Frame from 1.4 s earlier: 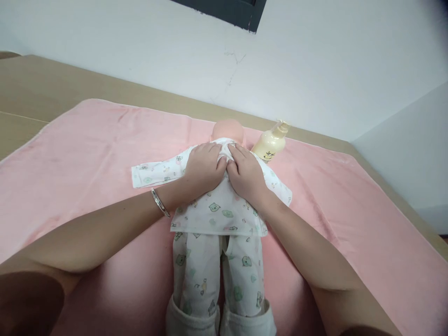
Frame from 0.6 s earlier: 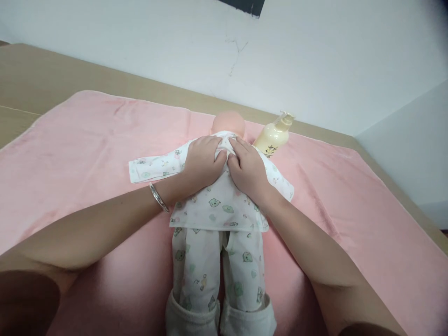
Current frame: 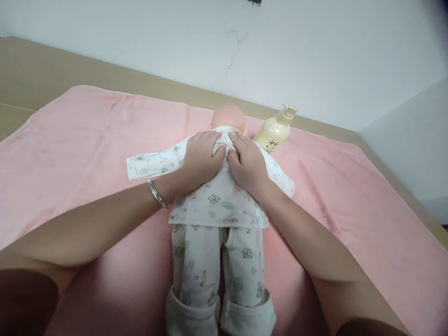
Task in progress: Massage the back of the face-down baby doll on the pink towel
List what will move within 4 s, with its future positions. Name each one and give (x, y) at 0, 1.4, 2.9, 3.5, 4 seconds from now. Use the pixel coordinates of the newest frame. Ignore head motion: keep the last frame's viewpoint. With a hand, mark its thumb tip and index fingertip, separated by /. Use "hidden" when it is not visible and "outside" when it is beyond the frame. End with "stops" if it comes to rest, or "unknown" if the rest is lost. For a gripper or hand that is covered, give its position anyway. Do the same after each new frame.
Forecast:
right hand: (232, 150)/(227, 135) (233, 150)/(226, 134) (221, 151)/(224, 134) (226, 147)/(227, 132) (228, 145)/(227, 132)

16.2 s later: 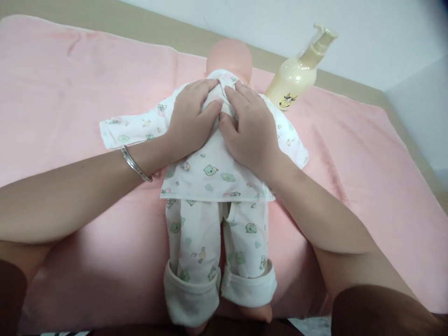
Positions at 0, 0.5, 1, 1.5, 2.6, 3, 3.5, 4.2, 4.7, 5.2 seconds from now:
left hand: (221, 103)/(232, 89) (219, 103)/(228, 90) (219, 102)/(227, 94) (216, 102)/(222, 91) (213, 103)/(217, 100) (211, 103)/(219, 95) (212, 103)/(219, 98) (212, 101)/(218, 91) stops

